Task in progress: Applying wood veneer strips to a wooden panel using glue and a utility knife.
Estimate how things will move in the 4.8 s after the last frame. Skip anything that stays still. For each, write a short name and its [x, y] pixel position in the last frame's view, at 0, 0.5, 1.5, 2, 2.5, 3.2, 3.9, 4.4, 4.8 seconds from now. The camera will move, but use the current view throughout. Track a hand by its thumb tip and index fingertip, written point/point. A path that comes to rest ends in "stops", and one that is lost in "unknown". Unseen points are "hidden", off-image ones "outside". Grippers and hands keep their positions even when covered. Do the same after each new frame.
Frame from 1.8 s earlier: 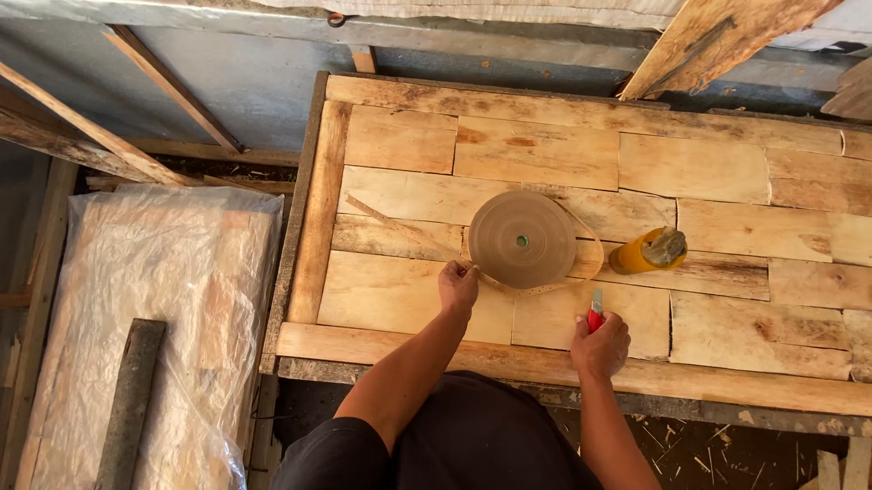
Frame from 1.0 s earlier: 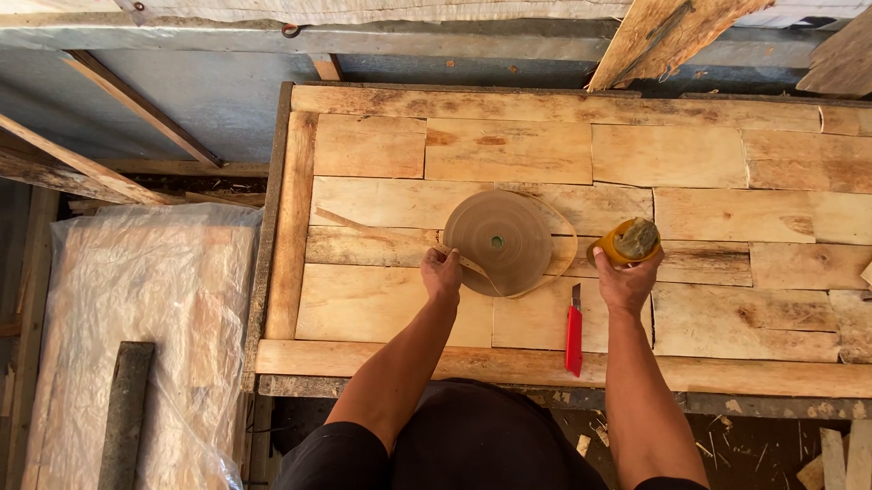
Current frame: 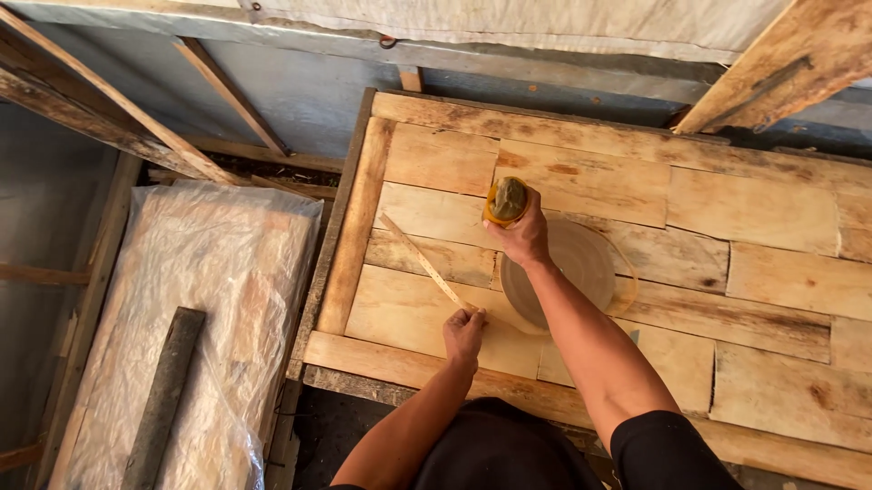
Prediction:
roll of brown veneer tape: [561, 274] [561, 274] [558, 274] [579, 275] [613, 271] [608, 278] stops
strip of brown veneer tape: [425, 264] [423, 260] [428, 264] [419, 266] [411, 261] [421, 266] [426, 280] [482, 298] [503, 334]
left hand: [482, 308]/[484, 316] [485, 306]/[482, 314] [489, 312]/[486, 318] [480, 308]/[480, 315] [467, 294]/[465, 296] [474, 296]/[471, 296] [496, 318]/[492, 321] [484, 295]/[486, 303] [509, 319]/[499, 326]
right hand: [484, 220]/[517, 184] [486, 233]/[525, 183] [563, 275]/[556, 217] [581, 275]/[608, 228] [611, 272]/[672, 243] [497, 306]/[497, 307] [503, 317]/[505, 317] [530, 300]/[526, 302] [509, 316]/[491, 311]

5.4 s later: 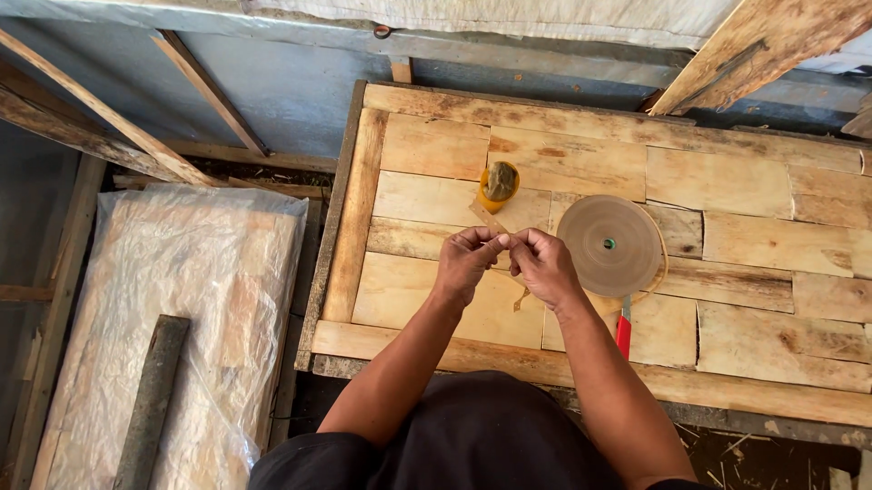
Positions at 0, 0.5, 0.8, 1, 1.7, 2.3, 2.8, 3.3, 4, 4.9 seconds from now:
strip of brown veneer tape: [504, 238] [504, 242] [507, 222] [502, 199] [498, 213] [533, 202] [517, 187] [516, 192] [526, 181] [460, 174]
left hand: [504, 240]/[503, 239] [481, 224]/[480, 233] [498, 211]/[499, 216] [483, 191]/[484, 193] [496, 180]/[471, 180] [492, 181]/[468, 184] [470, 172]/[463, 166] [477, 184]/[471, 181] [475, 185]/[464, 187] [411, 162]/[394, 158]
right hand: [506, 239]/[507, 251] [550, 262]/[547, 248] [517, 228]/[514, 233] [513, 211]/[508, 215] [495, 194]/[493, 202] [554, 213]/[556, 217] [537, 193]/[537, 200] [537, 193]/[537, 203] [471, 224]/[490, 177] [481, 223]/[495, 182]

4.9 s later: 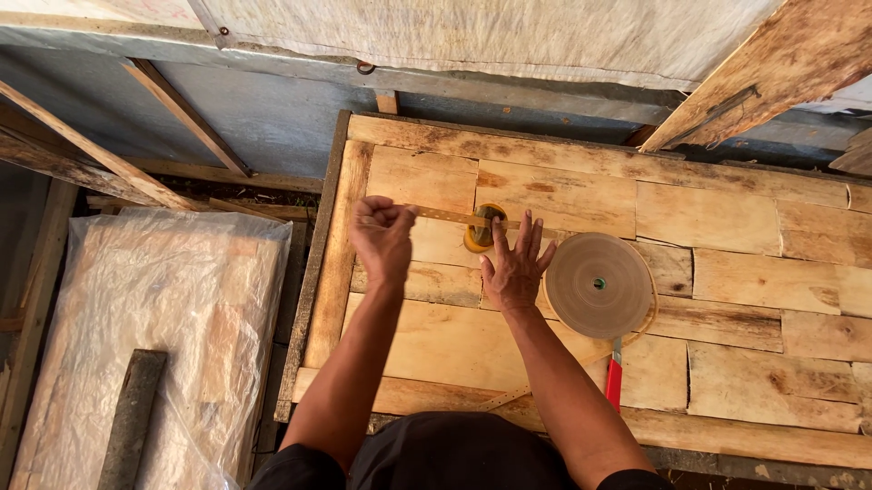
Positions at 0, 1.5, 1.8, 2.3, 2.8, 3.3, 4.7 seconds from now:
yellow bottle with sponge top: [484, 229] [524, 202] [571, 176] [574, 171] [574, 171] [577, 175] [587, 184]
strip of brown veneer tape: [463, 218] [335, 333] [367, 298] [407, 292] [453, 286] [452, 287] [288, 450]
left hand: [413, 206]/[395, 202] [324, 297]/[281, 257] [368, 307]/[317, 246] [407, 296]/[375, 243] [453, 293]/[442, 249] [452, 293]/[445, 258] [302, 454]/[220, 430]
right hand: [483, 259]/[497, 218] [506, 215]/[559, 170] [552, 179]/[611, 147] [547, 177]/[615, 145] [551, 185]/[614, 143] [554, 183]/[620, 149] [290, 463]/[299, 446]

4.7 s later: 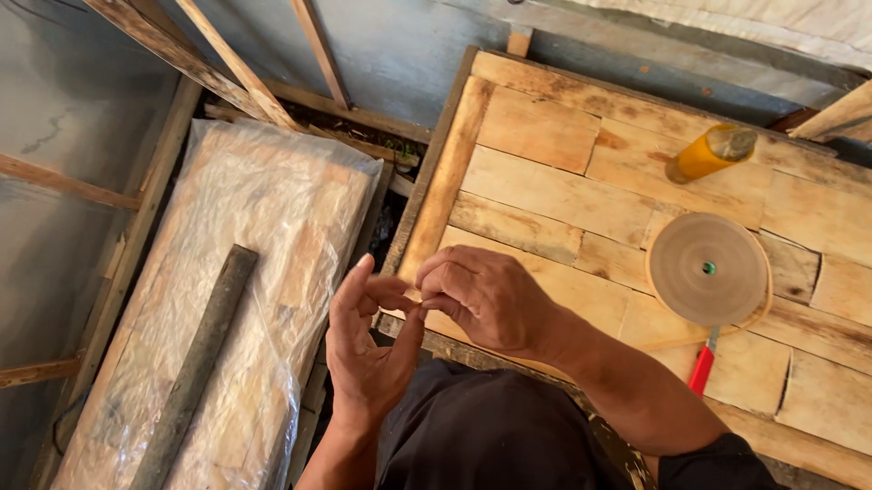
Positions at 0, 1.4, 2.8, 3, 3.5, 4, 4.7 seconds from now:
strip of brown veneer tape: [416, 298] [407, 380] [416, 326] [417, 318] [418, 299] [421, 293] [424, 289]
left hand: [420, 311]/[366, 258] [421, 334]/[415, 303] [412, 300]/[416, 298] [415, 294]/[417, 297] [420, 290]/[423, 297] [421, 295]/[417, 303] [425, 293]/[410, 302]
right hand: [415, 310]/[428, 295] [410, 385]/[414, 378] [439, 282]/[445, 289] [435, 272]/[444, 277] [435, 260]/[439, 264] stops

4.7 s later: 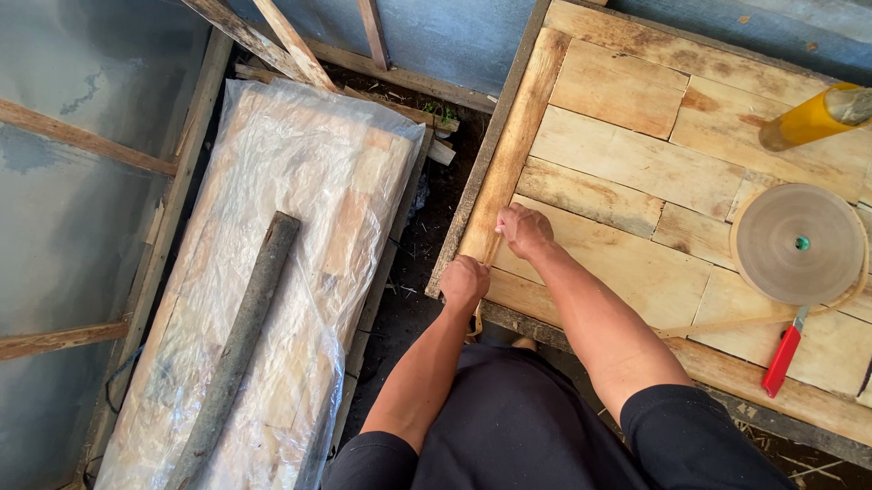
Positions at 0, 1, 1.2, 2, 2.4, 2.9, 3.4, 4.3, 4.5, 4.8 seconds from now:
strip of brown veneer tape: [488, 261] [487, 261] [485, 263] [481, 291] [480, 300] [480, 306] [477, 320] [466, 327] [463, 329] [405, 347]
left hand: [490, 266]/[472, 275] [487, 265]/[467, 269] [485, 267]/[467, 272] [479, 269]/[465, 271] [487, 272]/[461, 274] [486, 276]/[456, 278] [483, 273]/[472, 280] [493, 296]/[487, 302] [451, 305]/[450, 309] [365, 340]/[372, 343]
right hand: [497, 230]/[505, 229] [503, 233]/[508, 228] [496, 232]/[512, 225] [486, 248]/[510, 222] [486, 248]/[510, 221] [489, 243]/[507, 227] [482, 274]/[505, 223] [483, 278]/[502, 226] [480, 277]/[501, 227] [482, 252]/[508, 225]

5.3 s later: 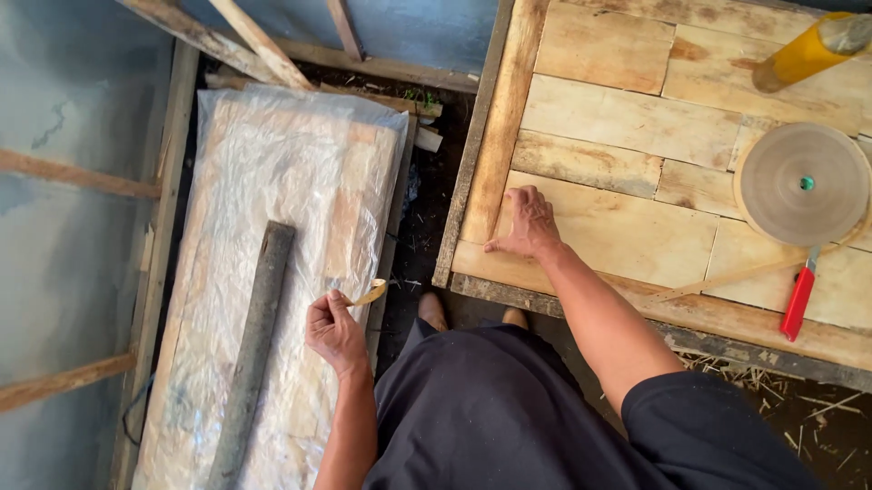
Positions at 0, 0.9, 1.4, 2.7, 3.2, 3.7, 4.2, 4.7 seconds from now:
strip of brown veneer tape: [367, 295] [398, 298] [448, 272] [455, 269] [456, 254] [456, 260] stops
left hand: [332, 291]/[340, 298] [389, 286]/[389, 286] [448, 268]/[447, 269] [465, 267]/[460, 262] [462, 242]/[459, 253] [458, 237]/[449, 246] [456, 241]/[439, 250] [456, 241]/[435, 249]
right hand: [487, 252]/[510, 192] [486, 241]/[508, 199] [461, 248]/[462, 245] [462, 254]/[468, 239] [464, 228]/[466, 213] [467, 223]/[468, 210] [466, 225]/[465, 212] [473, 208]/[475, 201]

